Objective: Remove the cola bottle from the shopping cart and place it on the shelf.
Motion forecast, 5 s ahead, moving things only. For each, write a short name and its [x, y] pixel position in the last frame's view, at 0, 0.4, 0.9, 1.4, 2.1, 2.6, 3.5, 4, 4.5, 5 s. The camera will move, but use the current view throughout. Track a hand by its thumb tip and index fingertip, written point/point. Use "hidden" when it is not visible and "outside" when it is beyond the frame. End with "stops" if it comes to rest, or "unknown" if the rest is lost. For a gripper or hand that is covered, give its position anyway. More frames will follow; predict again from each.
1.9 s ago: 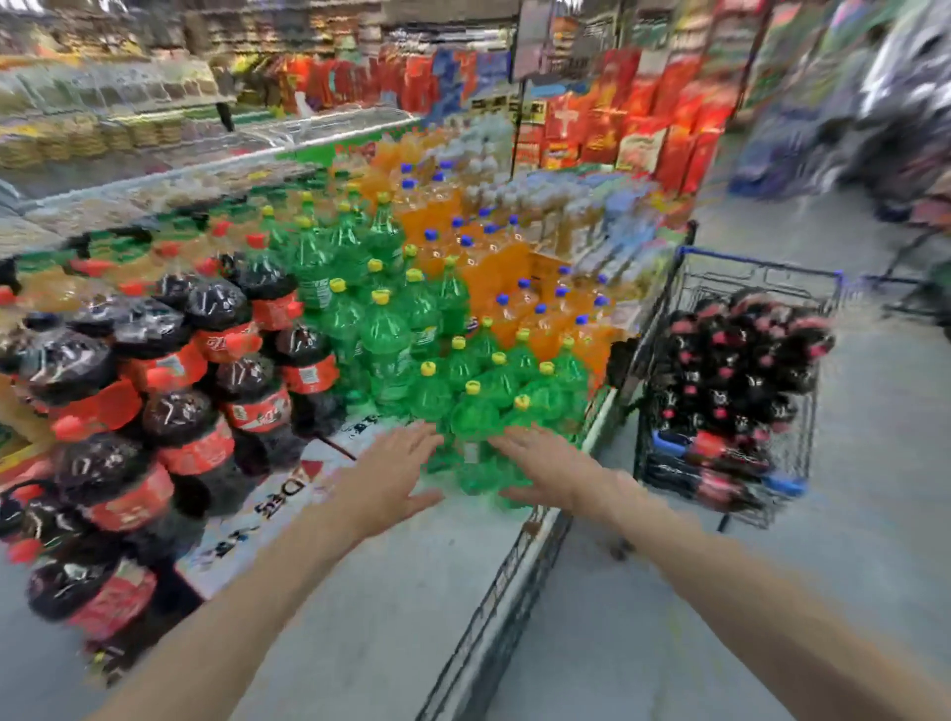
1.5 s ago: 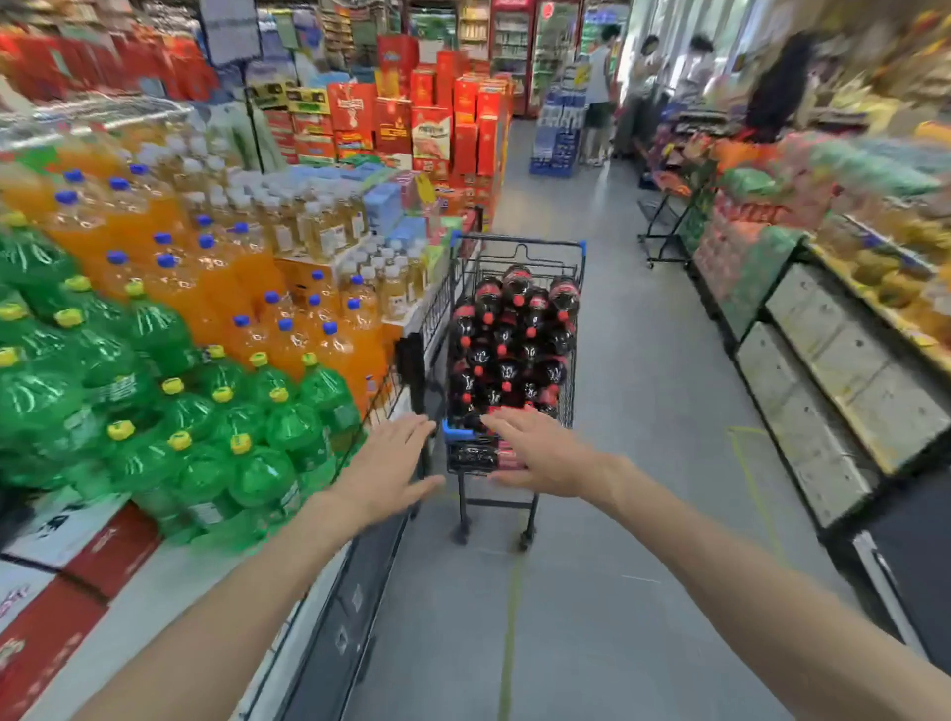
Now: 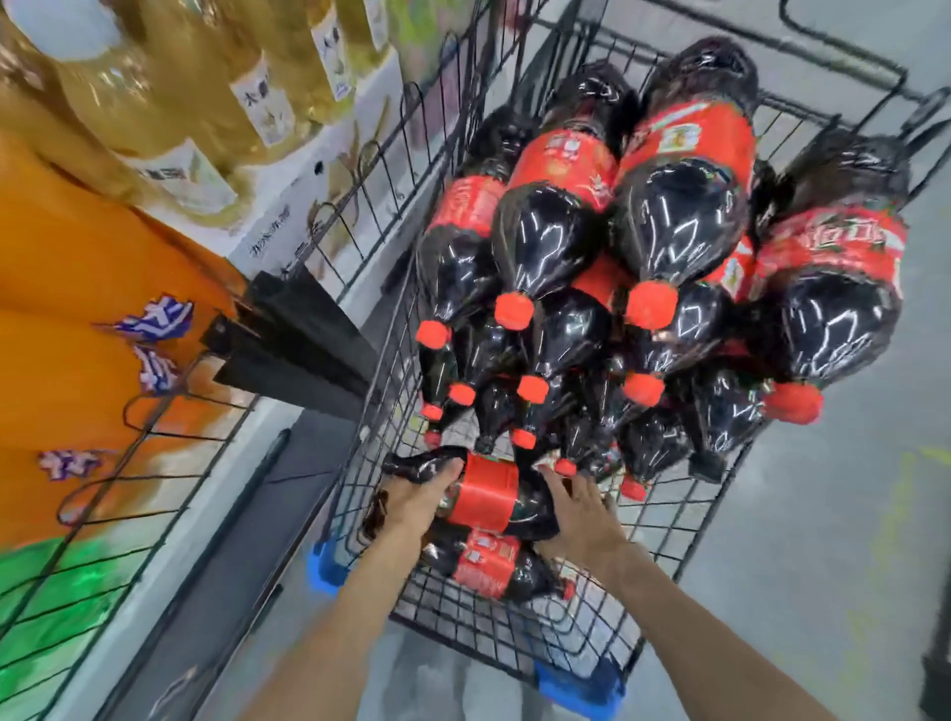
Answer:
black-capped cola bottle: [483, 494] [487, 498] [475, 526] [266, 717] hidden hidden hidden hidden hidden hidden
left hand: [467, 451]/[415, 476] [468, 459]/[400, 471] [468, 480]/[389, 467] unknown
right hand: [535, 547]/[546, 461] [530, 552]/[543, 467] [528, 623]/[536, 526] outside/[363, 719] unknown

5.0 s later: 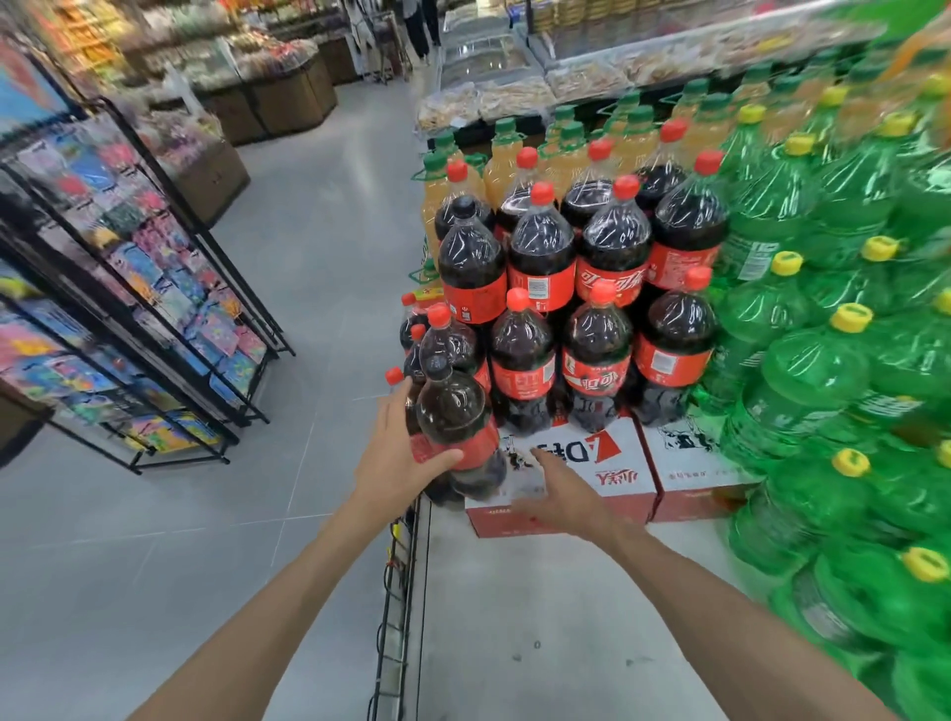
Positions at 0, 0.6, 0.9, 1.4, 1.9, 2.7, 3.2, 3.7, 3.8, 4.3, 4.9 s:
left hand: [466, 453]/[414, 378] [770, 678]/[741, 566] outside unknown
right hand: [510, 505]/[531, 450] [856, 705]/[878, 595] outside unknown

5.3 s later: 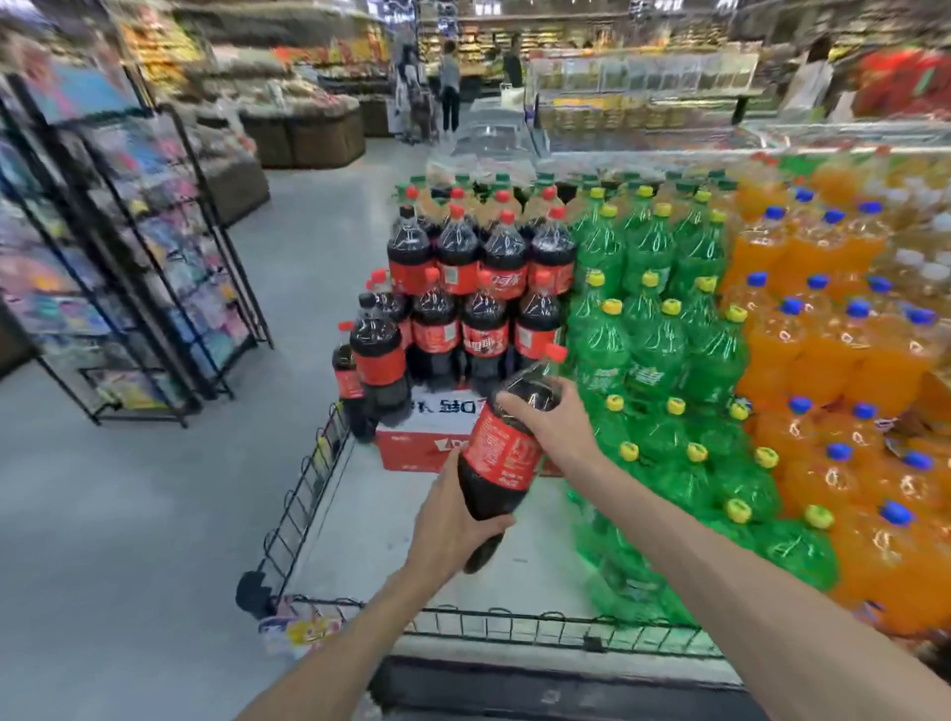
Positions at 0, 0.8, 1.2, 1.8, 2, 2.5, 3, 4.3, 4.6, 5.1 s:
red-capped cola bottle: [505, 450] [440, 352] [437, 351] [433, 351] [434, 352] stops
left hand: [519, 521]/[470, 447] [458, 398]/[418, 366] [456, 398]/[416, 366] [455, 398]/[412, 368] [453, 402]/[415, 374] [448, 407]/[413, 377] [439, 428]/[432, 391] outside outside outside
right hand: [496, 400]/[536, 384] [417, 331]/[447, 309] [411, 336]/[441, 310] [408, 343]/[439, 310] [407, 344]/[438, 311] [407, 348]/[437, 315] [457, 366]/[476, 323] unknown

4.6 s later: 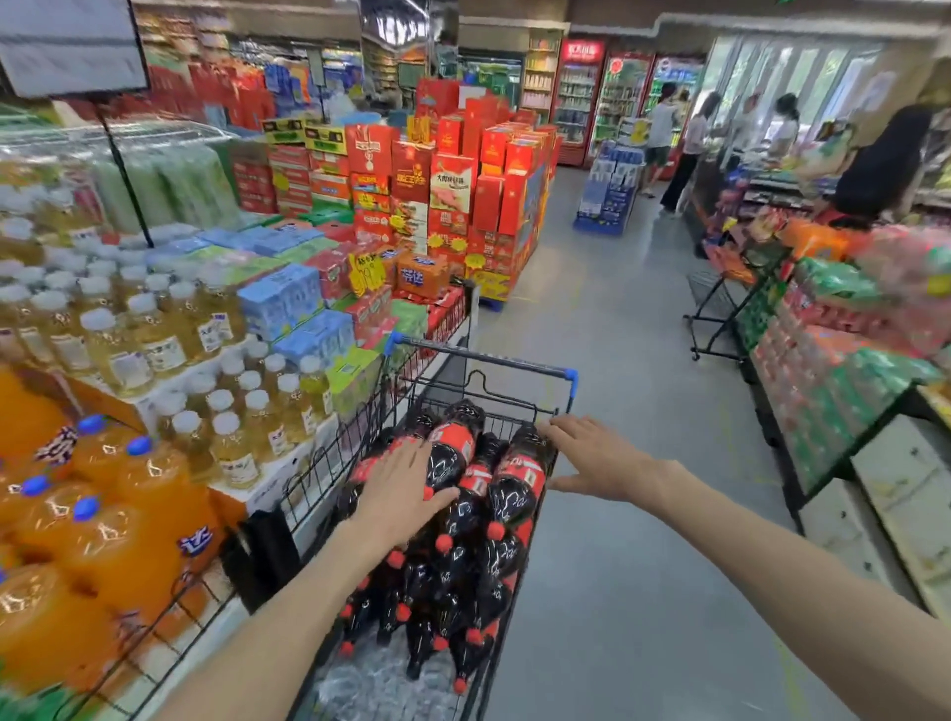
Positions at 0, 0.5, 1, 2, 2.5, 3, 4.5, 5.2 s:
red-capped cola bottle: [450, 449] [450, 449] [451, 447] [449, 441] [407, 481] outside hidden outside
left hand: [458, 484]/[424, 434] [458, 458]/[411, 461] [443, 447]/[435, 465] [445, 421]/[416, 468] [408, 472]/[362, 522] outside unknown
right hand: [542, 477]/[537, 415] [513, 427]/[483, 388] [489, 432]/[442, 403] [488, 425]/[441, 422] [457, 459]/[402, 454] outside unknown

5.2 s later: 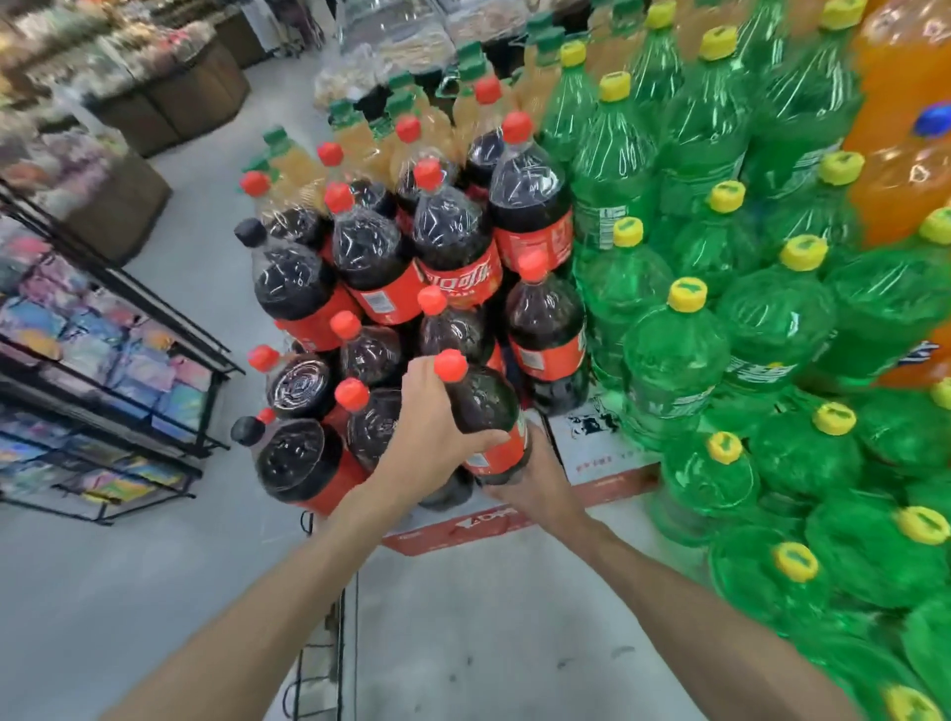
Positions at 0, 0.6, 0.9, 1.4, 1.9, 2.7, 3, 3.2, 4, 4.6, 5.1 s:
left hand: [506, 438]/[461, 369] [497, 445]/[416, 352] [473, 542]/[434, 452] outside unknown
right hand: [491, 491]/[501, 428] [488, 505]/[508, 432] [541, 559]/[553, 485] outside unknown

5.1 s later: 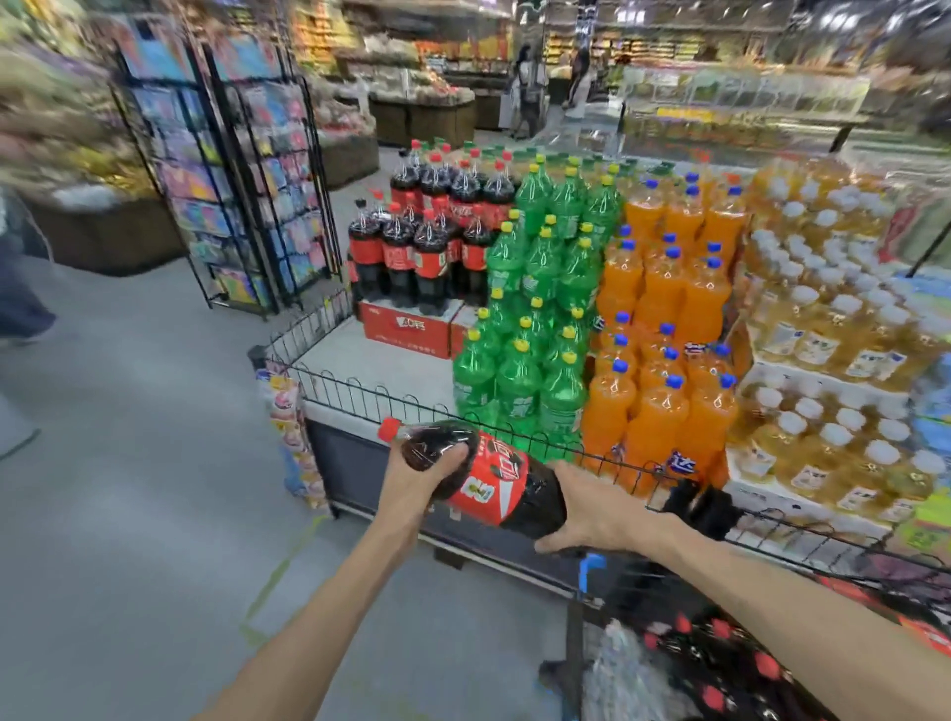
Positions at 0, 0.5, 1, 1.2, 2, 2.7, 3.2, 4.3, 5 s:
red-capped cola bottle: [486, 479] [354, 308] [383, 245] [410, 242] [462, 256] [458, 254] [419, 226] hidden hidden
left hand: [468, 451]/[436, 435] [341, 282]/[326, 271] [380, 237]/[386, 217] [410, 233]/[420, 215] [460, 256]/[474, 236] [455, 248]/[463, 213] [402, 265]/[417, 246] [717, 570]/[752, 529] [850, 623]/[806, 557]
right hand: [537, 552]/[539, 481] [383, 363]/[399, 329] [384, 299]/[411, 281] [405, 300]/[431, 286] [441, 287]/[475, 293] [438, 305]/[470, 299] [413, 310]/[436, 301] [774, 659]/[861, 656] [946, 685]/outside

